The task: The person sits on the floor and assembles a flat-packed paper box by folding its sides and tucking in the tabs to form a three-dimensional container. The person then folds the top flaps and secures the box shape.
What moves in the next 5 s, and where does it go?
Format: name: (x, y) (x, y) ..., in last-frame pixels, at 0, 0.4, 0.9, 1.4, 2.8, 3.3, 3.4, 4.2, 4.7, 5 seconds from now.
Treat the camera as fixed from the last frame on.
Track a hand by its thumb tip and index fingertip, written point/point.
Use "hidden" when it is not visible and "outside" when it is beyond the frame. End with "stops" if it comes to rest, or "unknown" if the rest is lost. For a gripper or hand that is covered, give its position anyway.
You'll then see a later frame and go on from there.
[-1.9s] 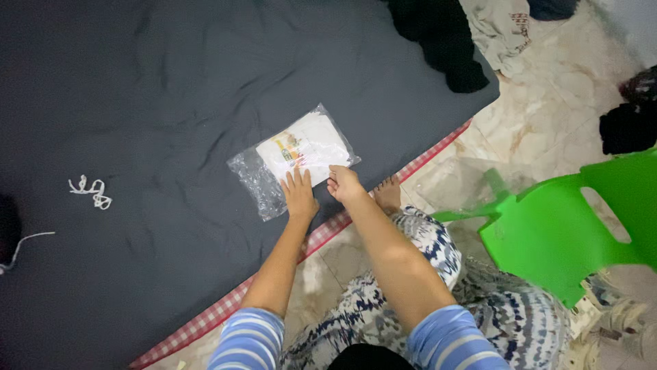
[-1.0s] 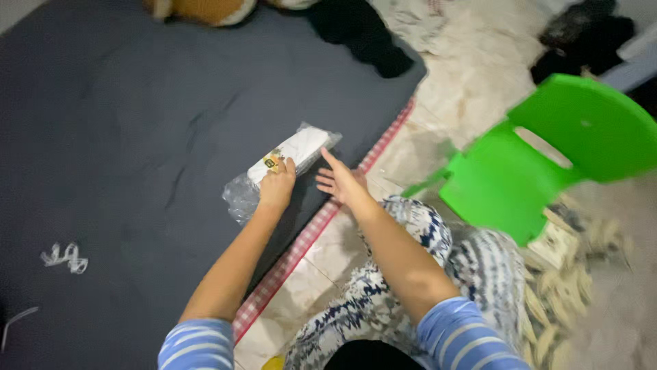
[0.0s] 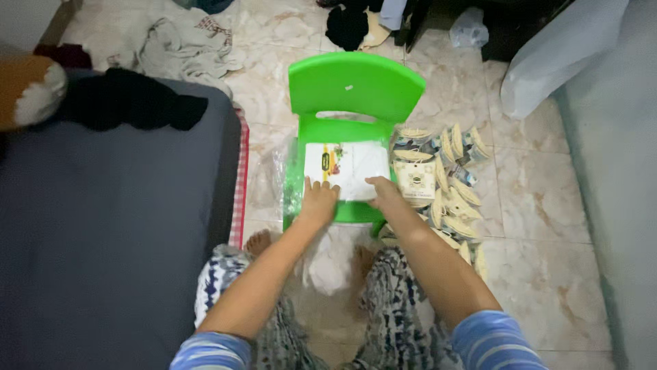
clear plastic pack of flat paper boxes: (341, 171) (356, 175) (386, 164) (404, 183) (393, 197) (398, 200) (397, 200) (398, 199) (397, 195) (394, 193)
white paper box with yellow stripe: hidden hidden hidden hidden hidden (372, 201) (371, 201) (347, 184) (358, 120) (363, 114)
left hand: (329, 200)/(332, 192) (345, 210)/(344, 178) (359, 174)/(359, 154) (363, 178)/(350, 163) (354, 191)/(341, 187) (338, 184)/(329, 182) (343, 190)/(332, 186) (327, 164)/(317, 153) (341, 129)/(337, 125) (349, 129)/(346, 125)
right hand: (365, 177)/(362, 176) (379, 187)/(376, 186) (394, 174)/(392, 173) (433, 168)/(432, 165) (405, 198)/(423, 188) (411, 201)/(423, 191) (411, 201)/(422, 190) (401, 198)/(412, 188) (378, 204)/(387, 167) (376, 208)/(382, 170)

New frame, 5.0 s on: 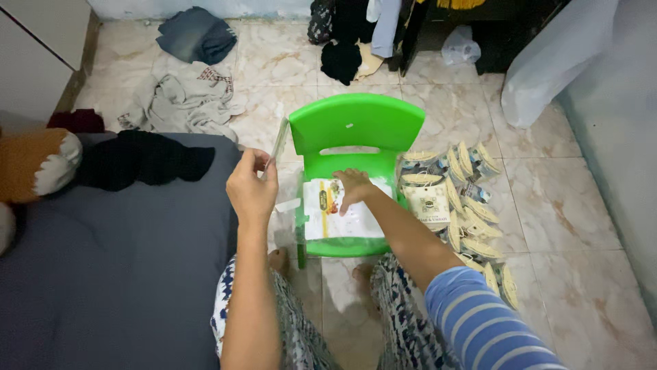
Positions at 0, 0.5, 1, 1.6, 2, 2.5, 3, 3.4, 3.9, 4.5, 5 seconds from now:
clear plastic pack of flat paper boxes: (343, 208) (346, 213) (355, 156) (355, 157) (390, 256) stops
white paper box with yellow stripe: (279, 142) (274, 144) (274, 145) (254, 144) (330, 198) (344, 222) (349, 226) (357, 242) (369, 194) (344, 185) (334, 208)
left hand: (271, 162)/(265, 160) (263, 162)/(258, 161) (266, 163)/(259, 164) (235, 159)/(230, 157) (285, 197)/(281, 188) (327, 220)/(283, 196) (320, 220)/(314, 208) (327, 242)/(319, 231) (339, 197)/(331, 186) (321, 202)/(297, 174) (353, 240)/(280, 211)
right hand: (344, 216)/(336, 175) (348, 202)/(345, 173) (363, 167)/(377, 148) (371, 162)/(410, 143) (393, 177)/(402, 151) (377, 222)/(377, 214) (385, 231)/(384, 226) (386, 252)/(386, 245) (400, 201)/(398, 197) (377, 189)/(380, 182) (373, 215)/(372, 204)

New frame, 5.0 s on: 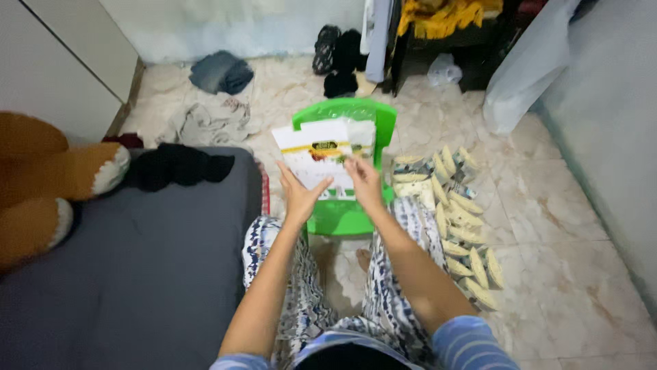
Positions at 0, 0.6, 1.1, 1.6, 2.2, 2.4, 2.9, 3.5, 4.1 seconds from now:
white paper box with yellow stripe: (317, 159) (335, 210) (352, 229) (363, 237) (375, 233) (378, 234) (377, 234) (375, 216) (398, 228)
left hand: (331, 180)/(275, 162) (364, 252)/(316, 177) (340, 284)/(360, 240) (370, 291)/(337, 192) (377, 261)/(361, 216) (379, 253)/(364, 220) (374, 260)/(361, 223) (387, 253)/(336, 194) (402, 274)/(348, 204)
right hand: (348, 166)/(347, 159) (346, 256)/(349, 219) (368, 310)/(397, 205) (379, 290)/(401, 205) (385, 249)/(399, 211) (389, 243)/(398, 218) (385, 254)/(400, 222) (376, 263)/(417, 207) (407, 247)/(454, 207)

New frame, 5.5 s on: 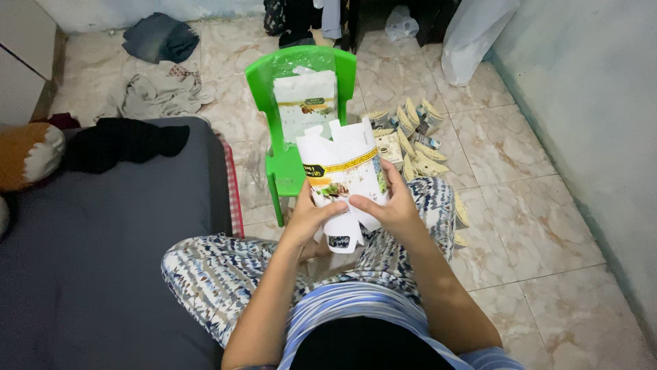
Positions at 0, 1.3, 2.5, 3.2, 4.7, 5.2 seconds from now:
white paper box with yellow stripe: (343, 179) (342, 205) (351, 196) (363, 180) (339, 163) (357, 171)
left hand: (345, 205)/(328, 171) (353, 251)/(324, 172) (352, 208)/(333, 176) (356, 203)/(313, 155) (359, 196)/(294, 151) (375, 210)/(349, 170)
right hand: (353, 199)/(372, 159) (354, 247)/(366, 178) (363, 202)/(370, 175) (363, 196)/(377, 161) (367, 188)/(374, 158) (363, 197)/(364, 178)

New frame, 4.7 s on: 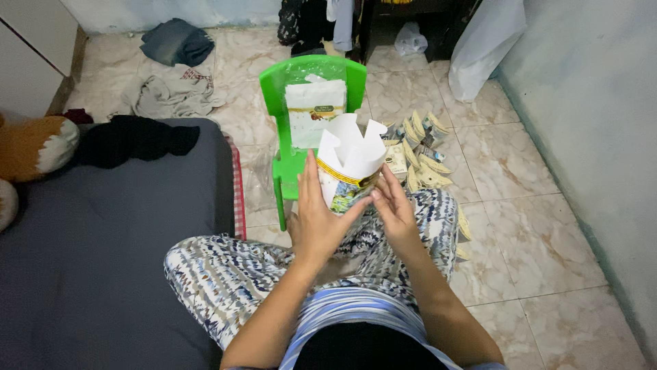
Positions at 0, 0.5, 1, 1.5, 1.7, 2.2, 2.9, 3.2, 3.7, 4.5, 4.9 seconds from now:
white paper box with yellow stripe: (350, 168) (367, 176) (371, 183) (352, 203) (346, 175) (363, 180) (359, 198) (362, 200) (363, 193) stops
left hand: (368, 201)/(306, 153) (383, 215)/(360, 174) (368, 205)/(345, 168) (357, 237)/(332, 163) (363, 207)/(314, 156) (367, 204)/(324, 159) (366, 212)/(338, 171) (370, 215)/(339, 172) (364, 213)/(337, 167) stops
right hand: (376, 194)/(384, 164) (371, 202)/(372, 184) (397, 194)/(396, 170) (384, 228)/(384, 175) (388, 198)/(407, 164) (362, 194)/(370, 176) (358, 207)/(363, 171) (360, 207)/(360, 178) (358, 210)/(355, 189) (349, 202)/(350, 191) (350, 199)/(351, 194)

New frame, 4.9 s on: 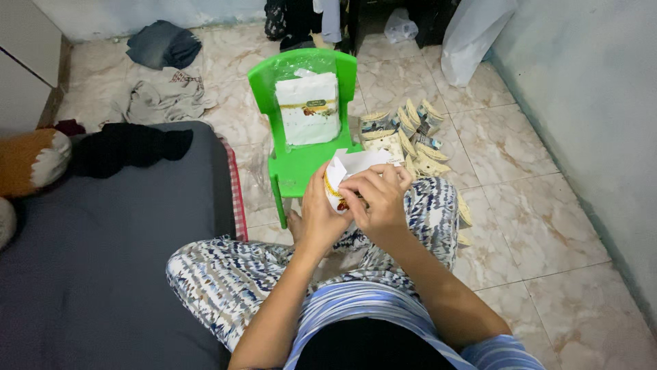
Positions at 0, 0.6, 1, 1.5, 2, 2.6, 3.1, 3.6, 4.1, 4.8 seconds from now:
white paper box with yellow stripe: (357, 181) (336, 188) (338, 187) (336, 187) (346, 196) (347, 219) (354, 185) (346, 193) (359, 192) (356, 190)
left hand: (357, 202)/(328, 159) (349, 202)/(312, 157) (346, 200)/(311, 158) (342, 208)/(314, 164) (347, 220)/(320, 166) (321, 223)/(329, 172) (372, 224)/(316, 149) (355, 218)/(308, 158) (351, 218)/(324, 163) (341, 191)/(339, 169)
right hand: (342, 192)/(343, 187) (365, 192)/(370, 177) (363, 193)/(366, 184) (358, 203)/(367, 180) (396, 187)/(378, 162) (377, 222)/(380, 212) (367, 197)/(372, 191) (380, 222)/(405, 155) (394, 193)/(395, 159) (387, 180)/(391, 160)

